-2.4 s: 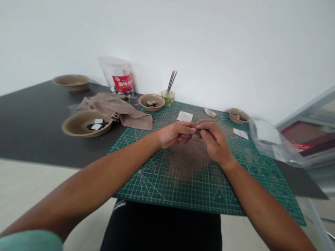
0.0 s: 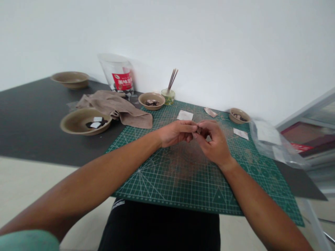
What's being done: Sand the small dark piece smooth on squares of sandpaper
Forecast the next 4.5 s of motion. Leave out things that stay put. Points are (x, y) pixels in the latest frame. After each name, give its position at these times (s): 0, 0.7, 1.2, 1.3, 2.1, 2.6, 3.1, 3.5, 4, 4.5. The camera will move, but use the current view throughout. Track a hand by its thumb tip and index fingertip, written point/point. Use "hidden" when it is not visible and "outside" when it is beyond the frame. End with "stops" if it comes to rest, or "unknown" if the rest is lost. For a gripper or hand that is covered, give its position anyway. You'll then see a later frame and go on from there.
small dark piece: (199, 130) (197, 130) (198, 129) (198, 129) (197, 129) (192, 119) hidden hidden hidden hidden
creased pale gray sandpaper square: hidden hidden hidden hidden hidden (184, 128) (184, 128) (184, 128) (187, 131) (193, 129)
left hand: (198, 129)/(199, 131) (197, 128)/(200, 133) (198, 126)/(196, 131) (199, 125)/(195, 130) (199, 125)/(194, 129) (193, 113)/(190, 119) (156, 101)/(151, 101) (165, 103)/(160, 101) (186, 129)/(187, 122) (193, 122)/(192, 120)
right hand: (196, 135)/(199, 127) (194, 136)/(195, 126) (196, 135)/(197, 127) (196, 135)/(197, 126) (196, 134)/(198, 129) (201, 130)/(198, 123) (192, 135)/(188, 130) (189, 137)/(185, 132) (190, 136)/(186, 131) (198, 127)/(196, 129)

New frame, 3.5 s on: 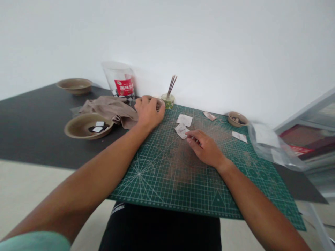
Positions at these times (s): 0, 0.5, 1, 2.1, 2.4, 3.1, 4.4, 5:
creased pale gray sandpaper square: (182, 131) (185, 135) (190, 132) (195, 131) (197, 131) (197, 138) (196, 135) (191, 128)
left hand: (165, 107)/(160, 106) (185, 132)/(186, 126) (191, 126)/(190, 124) (189, 127)/(186, 131) (190, 128)/(187, 132) (190, 131)/(186, 135) (189, 131)/(185, 133) (188, 127)/(183, 131)
right hand: (188, 141)/(184, 136) (189, 139)/(185, 134) (197, 131)/(194, 132) (200, 129)/(199, 130) (201, 127)/(200, 128) (202, 133)/(201, 135) (201, 137)/(198, 130) (194, 133)/(193, 123)

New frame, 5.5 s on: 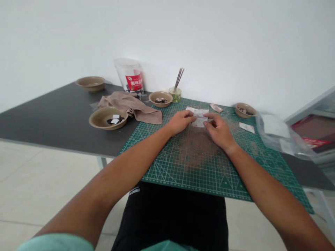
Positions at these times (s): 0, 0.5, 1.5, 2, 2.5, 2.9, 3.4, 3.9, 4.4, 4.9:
left hand: (196, 118)/(193, 122) (195, 118)/(193, 122) (195, 119)/(192, 122) (196, 119)/(192, 122) (198, 119)/(196, 122) (199, 119)/(196, 121) (197, 118)/(198, 117) (194, 118)/(197, 116) (193, 118)/(198, 118) (194, 122)/(199, 118)

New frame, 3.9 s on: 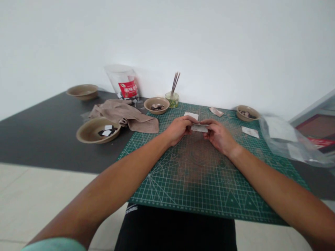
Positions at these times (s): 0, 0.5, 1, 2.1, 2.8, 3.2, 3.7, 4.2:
right hand: (205, 128)/(201, 123) (206, 128)/(202, 125) (208, 129)/(204, 126) (209, 128)/(206, 126) (208, 130)/(208, 127) (207, 130)/(211, 128) stops

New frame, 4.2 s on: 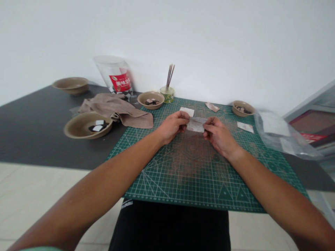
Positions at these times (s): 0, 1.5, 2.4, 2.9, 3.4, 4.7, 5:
creased pale gray sandpaper square: (196, 124) (196, 119) (196, 118) (196, 118) (194, 118) stops
left hand: (190, 123)/(188, 119) (190, 122)/(188, 115) (191, 127)/(191, 114) (191, 128)/(191, 114) (191, 130)/(192, 115) (197, 126)/(194, 116) (199, 125)/(195, 116)
right hand: (202, 126)/(207, 124) (203, 127)/(205, 119) (203, 126)/(205, 119) (202, 126)/(204, 118) (200, 128)/(202, 118) (197, 129)/(195, 125) (199, 127)/(196, 126)

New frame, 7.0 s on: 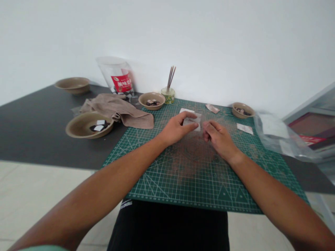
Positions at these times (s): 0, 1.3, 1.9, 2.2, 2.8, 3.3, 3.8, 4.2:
creased pale gray sandpaper square: (193, 121) (194, 120) (194, 123) (194, 123) (195, 122) (194, 125) (193, 128) (191, 128)
left hand: (198, 125)/(196, 119) (189, 118)/(197, 116) (188, 128)/(196, 116) (190, 132)/(198, 116) (192, 133)/(197, 109) (192, 126)/(195, 115) (191, 127)/(196, 121) (191, 128)/(195, 114)
right hand: (204, 123)/(205, 134) (205, 125)/(212, 135) (202, 127)/(206, 126) (201, 128)/(198, 125) (202, 130)/(200, 121) (201, 132)/(198, 119) (200, 131)/(196, 121) (197, 134)/(195, 121)

